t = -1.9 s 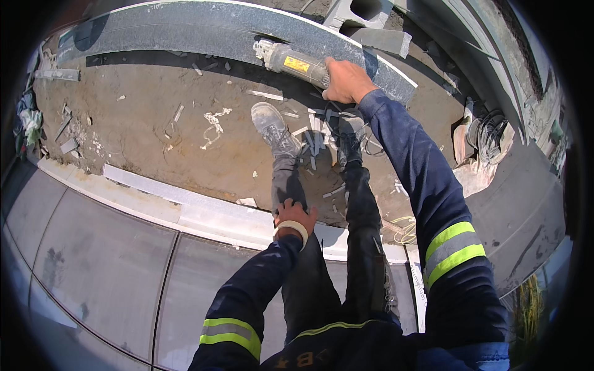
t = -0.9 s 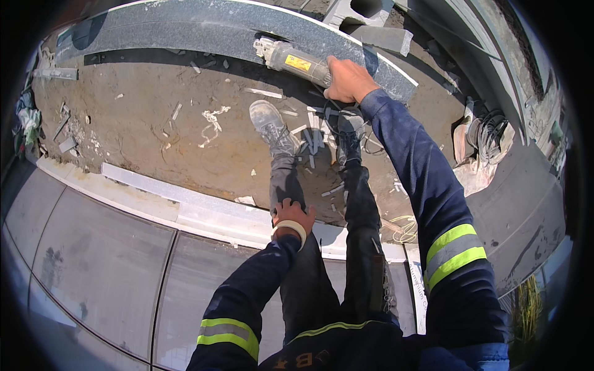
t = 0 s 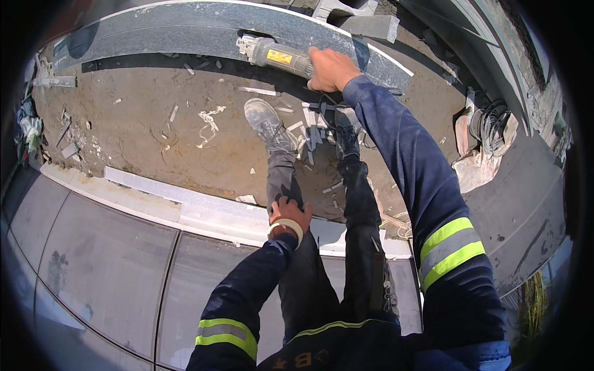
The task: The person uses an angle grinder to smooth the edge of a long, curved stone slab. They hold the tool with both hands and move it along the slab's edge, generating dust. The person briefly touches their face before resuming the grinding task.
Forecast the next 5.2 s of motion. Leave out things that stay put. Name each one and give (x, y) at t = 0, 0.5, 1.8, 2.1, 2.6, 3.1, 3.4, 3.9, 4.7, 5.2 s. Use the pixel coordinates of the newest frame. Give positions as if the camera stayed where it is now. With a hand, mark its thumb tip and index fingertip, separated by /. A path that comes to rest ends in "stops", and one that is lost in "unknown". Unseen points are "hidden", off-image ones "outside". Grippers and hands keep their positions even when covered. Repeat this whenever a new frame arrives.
grey angle grinder with yellow label: (276, 56) (292, 59) (276, 56) (288, 61) (280, 57) (280, 56) (294, 63) (284, 57) (290, 60) (289, 59)
left hand: (309, 205)/(294, 205) (314, 201)/(301, 201) (342, 219)/(328, 215) (342, 218)/(327, 214) (345, 218)/(329, 215) stops
right hand: (315, 81)/(318, 61) (333, 87)/(335, 66) (316, 79)/(319, 60) (328, 87)/(330, 66) (320, 81)/(322, 61) (319, 81)/(322, 60) (333, 89)/(335, 68) (324, 82)/(326, 63) stops

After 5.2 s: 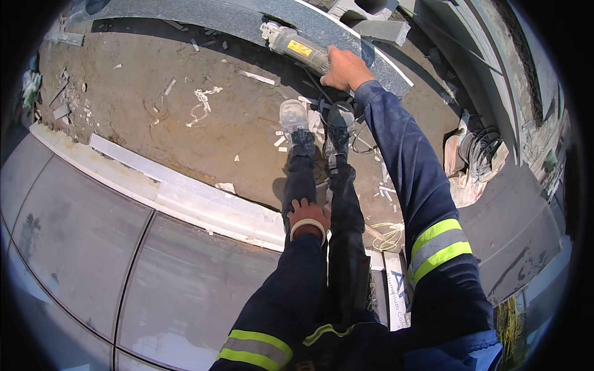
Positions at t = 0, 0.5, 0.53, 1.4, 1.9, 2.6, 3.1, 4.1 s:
grey angle grinder with yellow label: (295, 47) (311, 56) (309, 54) (299, 50) (313, 57) (314, 58) (319, 62) (310, 55)
right hand: (327, 78)/(334, 60) (343, 89)/(349, 69) (341, 87)/(347, 68) (332, 80)/(338, 62) (344, 92)/(352, 71) (347, 92)/(352, 74) (352, 96)/(357, 77) (344, 88)/(348, 70)

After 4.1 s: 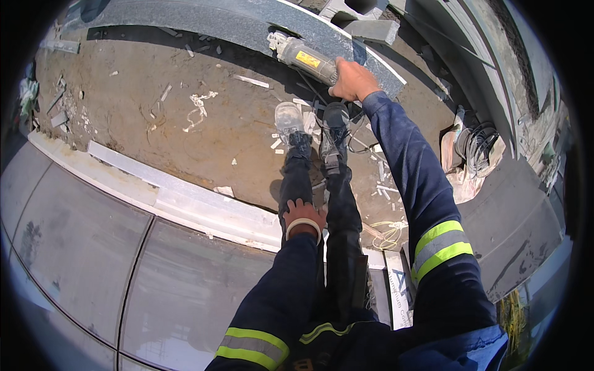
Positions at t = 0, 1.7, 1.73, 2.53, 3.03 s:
grey angle grinder with yellow label: (303, 58) (307, 66) (311, 68) (319, 69) (305, 58)
right hand: (337, 89)/(341, 71) (338, 96)/(343, 78) (342, 99)/(347, 81) (351, 101)/(356, 83) (338, 90)/(344, 72)

